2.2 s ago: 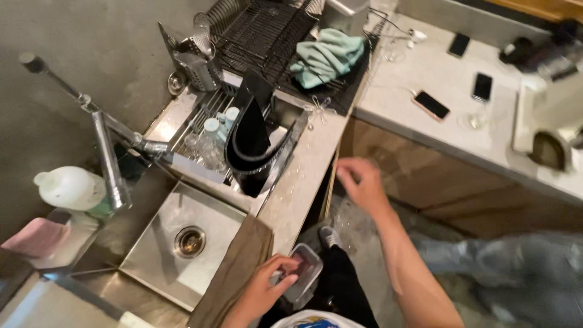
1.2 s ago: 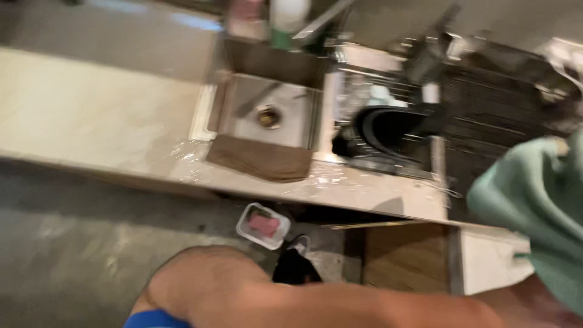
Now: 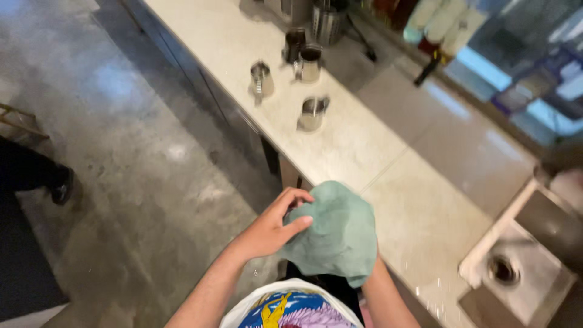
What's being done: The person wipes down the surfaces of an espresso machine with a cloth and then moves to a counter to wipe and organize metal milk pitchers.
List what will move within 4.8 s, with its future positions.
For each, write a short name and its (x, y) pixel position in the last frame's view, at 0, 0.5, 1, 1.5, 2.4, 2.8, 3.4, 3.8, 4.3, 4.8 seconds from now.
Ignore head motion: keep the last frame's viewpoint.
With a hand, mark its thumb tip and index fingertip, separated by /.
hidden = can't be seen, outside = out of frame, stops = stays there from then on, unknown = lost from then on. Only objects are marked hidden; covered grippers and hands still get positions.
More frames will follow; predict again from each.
mint green cloth: (333, 231) (333, 116) (297, 71) (293, 88) (349, 66) (337, 27) (284, 35) stops
steel milk pitcher: (312, 113) (281, 88) (290, 73) (312, 87) (330, 93) (327, 72) (310, 70) (330, 60) outside outside
left hand: (308, 219)/(305, 196) (292, 124)/(276, 87) (294, 118)/(304, 95) (298, 122)/(322, 108) (330, 115)/(335, 107) (328, 102)/(332, 104) (309, 117)/(315, 84) (329, 86)/(336, 76) outside outside
right hand: (331, 221)/(324, 211) (358, 130)/(343, 121) (285, 121)/(299, 114) (293, 131)/(304, 123) (353, 123)/(358, 122) (323, 122)/(330, 115) (313, 127)/(357, 110) (317, 107)/(345, 80) (391, 42)/(500, 7) outside

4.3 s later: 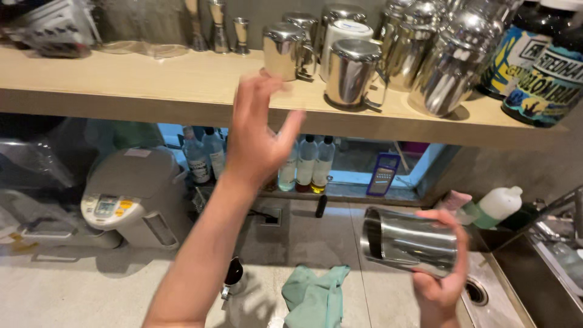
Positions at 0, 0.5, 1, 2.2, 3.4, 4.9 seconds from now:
steel milk pitcher: (410, 241) (335, 73) (295, 36) (300, 41) hidden hidden
steel milk pitcher: (224, 305) (224, 305) (224, 305) (224, 305) (224, 305) outside
steel milk pitcher: (284, 51) (300, 64) (291, 81) (285, 80) (265, 106) (265, 106)
left hand: (299, 119)/(285, 92) (297, 55)/(293, 37) (285, 53)/(280, 40) (298, 93)/(285, 40) (288, 108)/(252, 46) outside
right hand: (417, 274)/(440, 212) (333, 51)/(356, 30) (274, 64)/(318, 30) (305, 43)/(295, 30) unknown

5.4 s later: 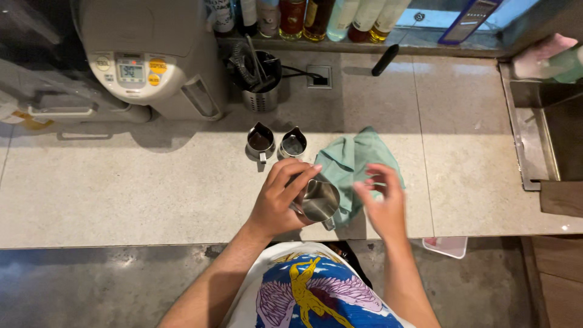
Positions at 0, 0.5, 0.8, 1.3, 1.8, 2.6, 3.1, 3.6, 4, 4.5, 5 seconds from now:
mint green cloth: (357, 169) (369, 167) (381, 177) (362, 178) (371, 182) (364, 174) stops
steel milk pitcher: (316, 200) (333, 195) (337, 201) (344, 202) (324, 182) (373, 160) hidden outside hidden hidden hidden
left hand: (330, 212)/(319, 166) (341, 217)/(342, 164) (351, 216)/(362, 174) (339, 211)/(361, 185) (328, 188)/(332, 164) (379, 184)/(365, 149) unknown
right hand: (354, 187)/(368, 168) (395, 178)/(391, 172) (347, 247)/(346, 210) (337, 246)/(334, 220) (401, 189)/(395, 181) (414, 158)/(387, 93) unknown

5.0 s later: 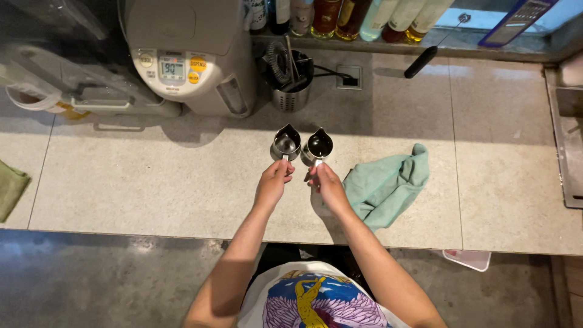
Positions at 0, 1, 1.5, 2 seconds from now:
mint green cloth: (387, 189) (387, 189) (387, 189) (440, 221)
small dark-lined steel pitcher: (286, 144) (225, 159) (225, 158) hidden
small dark-lined steel pitcher: (318, 148) (255, 150) (247, 149) (247, 149)
left hand: (284, 161)/(293, 170) (227, 179)/(233, 182) (282, 211)/(271, 205) (393, 235)/(399, 199)
right hand: (321, 166)/(312, 174) (268, 170)/(265, 171) (389, 183)/(416, 175) (430, 225)/(426, 203)

